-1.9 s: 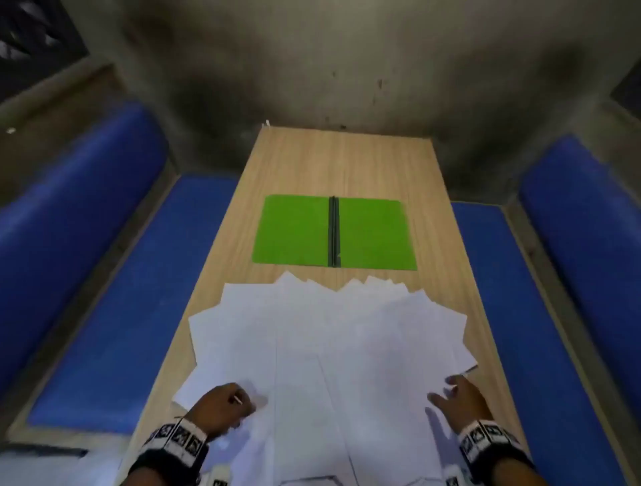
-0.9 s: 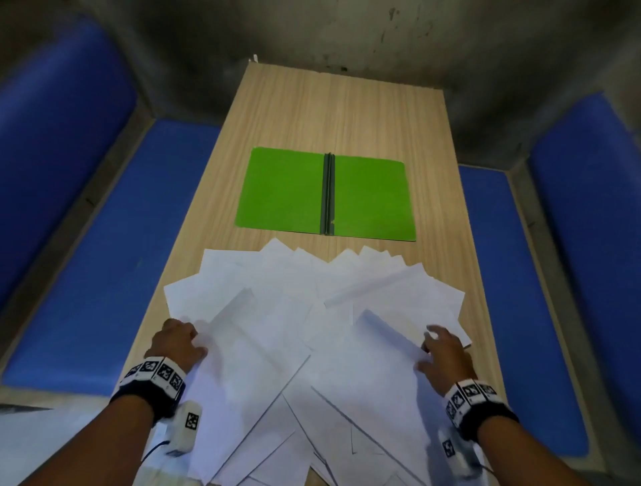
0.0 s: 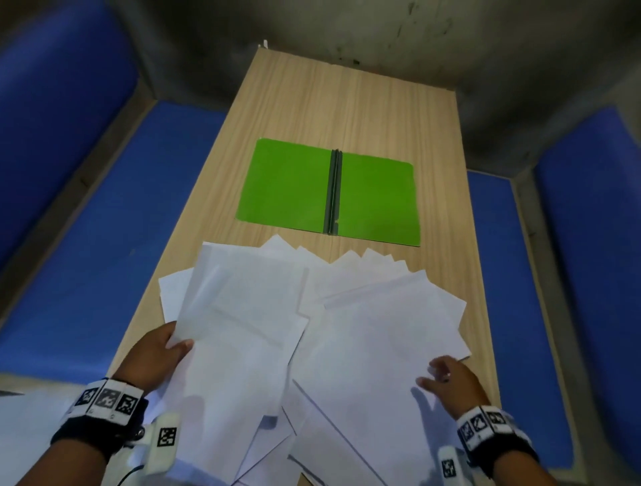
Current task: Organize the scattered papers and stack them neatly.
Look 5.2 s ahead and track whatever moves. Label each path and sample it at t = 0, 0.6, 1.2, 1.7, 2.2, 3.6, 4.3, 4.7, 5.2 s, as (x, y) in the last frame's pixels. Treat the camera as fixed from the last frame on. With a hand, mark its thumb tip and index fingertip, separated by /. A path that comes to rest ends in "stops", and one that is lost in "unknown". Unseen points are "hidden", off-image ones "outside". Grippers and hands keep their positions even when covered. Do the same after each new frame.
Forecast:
stack of white paper sheets: (235, 356) (246, 370) (237, 380) (232, 386) (244, 382) (257, 375) (308, 382) (320, 388) (307, 398)
bunch of white paper sheets: (371, 391) (367, 394) (369, 399) (401, 393) (359, 397) (428, 395) hidden hidden hidden
left hand: (188, 341)/(193, 329) (203, 361)/(205, 353) (193, 376)/(195, 366) (191, 382)/(193, 370) (210, 377)/(212, 368) (216, 369)/(220, 354) (262, 422)/(262, 390) (259, 400)/(260, 387) (244, 403)/(247, 387)
right hand: (417, 381)/(429, 370) (402, 401)/(419, 365) (424, 381)/(422, 375) (463, 423)/(466, 425) (382, 421)/(395, 431) (462, 411)/(463, 385) (366, 393)/(372, 382) (391, 355)/(393, 351) (363, 362)/(383, 348)

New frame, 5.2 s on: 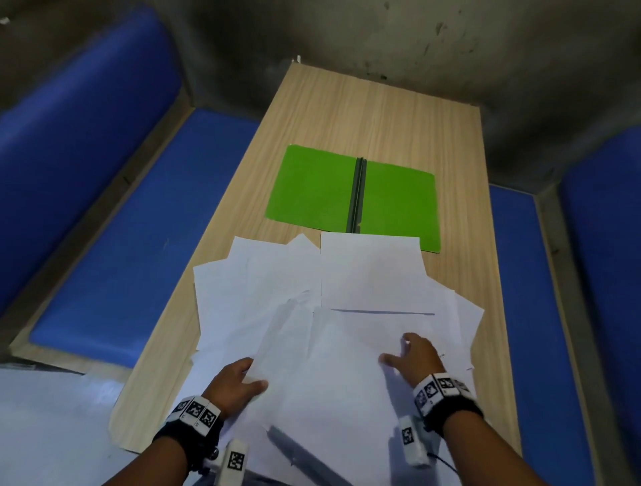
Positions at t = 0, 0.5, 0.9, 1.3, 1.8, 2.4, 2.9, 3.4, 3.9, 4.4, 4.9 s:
stack of white paper sheets: (325, 386) (319, 384) (315, 378) (330, 367) (291, 372) (243, 354) (230, 355) (203, 353) (193, 353) (190, 349) (192, 359)
bunch of white paper sheets: (375, 274) (375, 274) (375, 274) (375, 274) (376, 269) (380, 286) (366, 329) (376, 335) (294, 380) (311, 341) (279, 325)
left hand: (267, 386)/(269, 372) (279, 364)/(265, 359) (271, 404)/(267, 363) (277, 386)/(269, 364) (260, 383)/(253, 362) (209, 379)/(193, 357) (196, 374)/(187, 357) (170, 378)/(159, 368) (167, 377)/(155, 371) (159, 373)/(145, 367) (164, 381)/(151, 373)
right hand: (379, 357)/(399, 347) (365, 381)/(373, 371) (355, 381)/(372, 357) (375, 364)/(384, 357) (381, 308)/(377, 329) (406, 320)/(410, 333) (398, 348)/(403, 352) (416, 324)/(420, 330) (330, 374)/(339, 373) (342, 330)/(351, 312) (319, 313)/(333, 310)

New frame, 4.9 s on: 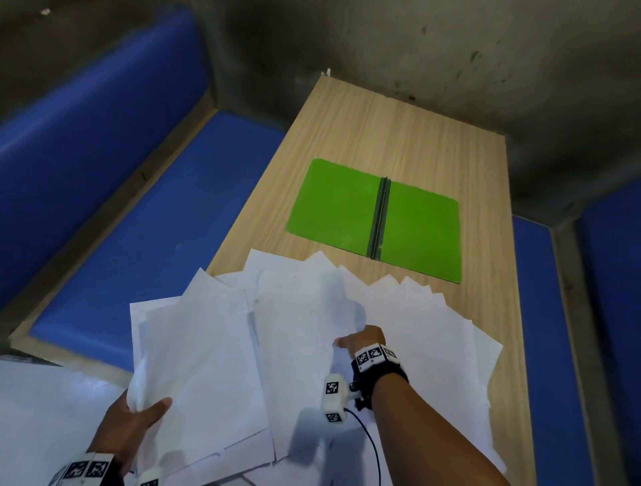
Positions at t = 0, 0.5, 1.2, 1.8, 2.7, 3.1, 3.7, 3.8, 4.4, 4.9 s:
stack of white paper sheets: (202, 376) (205, 366) (244, 359) (339, 393) (352, 394) (340, 411) (373, 345) (387, 337) (395, 342) (407, 368)
bunch of white paper sheets: (306, 356) (347, 406) (469, 403) (398, 340) hidden hidden hidden hidden hidden hidden
left hand: (174, 398)/(160, 388) (169, 390)/(159, 377) (206, 379)/(197, 355) (283, 422)/(274, 385) (280, 424)/(281, 407) (278, 371)/(294, 409) (328, 382)/(324, 355) (334, 376)/(335, 347) (356, 370)/(344, 330) (355, 328)/(347, 327)
right hand: (338, 339)/(351, 336) (388, 405)/(399, 376) (505, 411)/(506, 390) (416, 358)/(430, 347) (441, 387)/(451, 382) (385, 416)/(397, 403) (407, 393)/(419, 362) (424, 380)/(438, 355) (416, 382)/(435, 347) (479, 350)/(465, 360)

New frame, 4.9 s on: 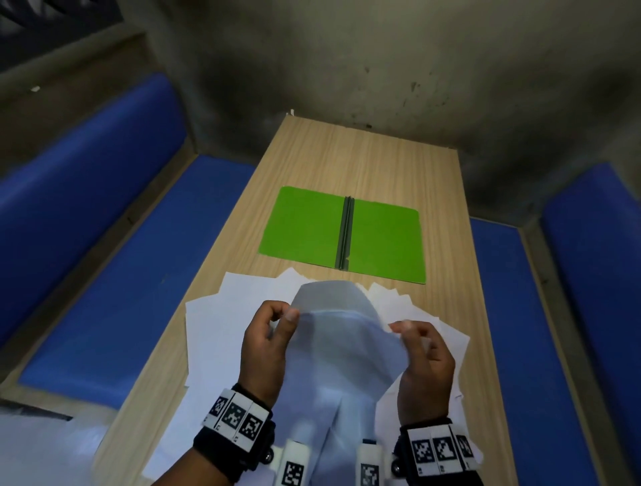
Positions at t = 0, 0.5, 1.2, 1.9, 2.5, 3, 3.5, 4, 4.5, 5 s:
stack of white paper sheets: (343, 346) (348, 341) (344, 360) (348, 350) (350, 359) (342, 330) (335, 357) (218, 331) (183, 357) (190, 368)
left hand: (288, 311)/(293, 318) (326, 342)/(296, 302) (312, 364)/(302, 336) (306, 358)/(299, 337) (311, 361)/(303, 347) (298, 338)/(285, 321) (306, 373)/(297, 349) (202, 348)/(180, 352) (175, 370)/(154, 379) (180, 382)/(156, 394)
right hand: (404, 323)/(396, 335) (427, 312)/(419, 321) (390, 317)/(393, 305) (407, 368)/(407, 357) unknown

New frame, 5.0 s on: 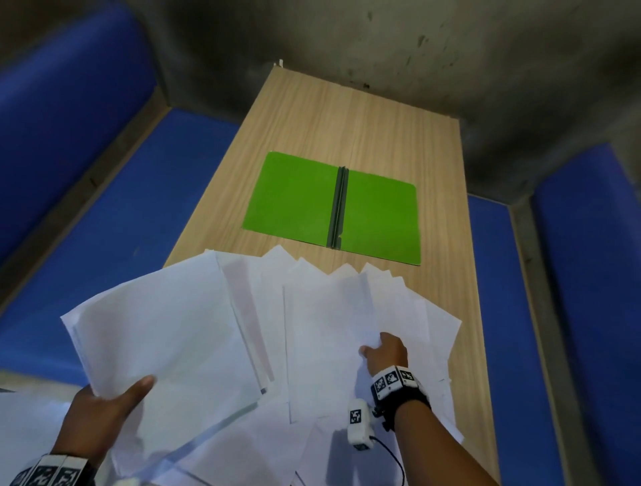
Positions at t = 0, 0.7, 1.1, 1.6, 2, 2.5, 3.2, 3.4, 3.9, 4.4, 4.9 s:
stack of white paper sheets: (168, 359) (202, 368) (203, 377) (202, 373) (228, 380) (233, 385) (237, 383) (236, 388) (227, 392) (230, 384) (203, 377)
bunch of white paper sheets: (333, 346) (391, 368) (420, 359) (440, 372) (402, 361) (403, 358) (435, 417) (380, 432) (371, 421) (376, 372) (414, 357)
left hand: (156, 377)/(129, 388) (185, 392)/(158, 387) (195, 406)/(162, 415) (183, 412)/(158, 425) (228, 403)/(191, 421) (226, 406)/(193, 421) (221, 405)/(198, 414) (219, 407)/(196, 419) (208, 414)/(172, 421) (214, 404)/(189, 412) (181, 404)/(159, 405)
right hand: (365, 348)/(370, 346) (420, 368)/(428, 369) (449, 367)/(453, 369) (478, 368)/(482, 357) (427, 346)/(448, 319) (434, 347)/(456, 319) (465, 409)/(476, 397) (420, 430)/(426, 411) (413, 418)/(417, 419) (399, 380)/(407, 396) (426, 375)/(444, 369)

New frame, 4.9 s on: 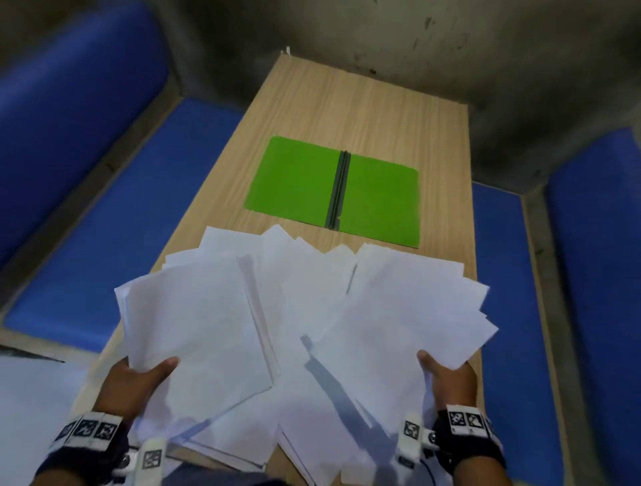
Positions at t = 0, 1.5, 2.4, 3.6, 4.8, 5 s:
stack of white paper sheets: (198, 341) (73, 341) (58, 334) (170, 343) (362, 285) (359, 306)
bunch of white paper sheets: (401, 331) (219, 355) (301, 370) (348, 327) hidden hidden
left hand: (177, 362)/(157, 364) (59, 372)/(39, 382) (50, 361)/(33, 377) (145, 362)/(129, 369) (294, 306)/(294, 280) (315, 333)/(305, 303)
right hand: (409, 346)/(431, 343) (271, 335)/(271, 340) (333, 359)/(341, 355) (371, 323)/(385, 302) (387, 338)/(403, 324) (367, 352)/(387, 336)

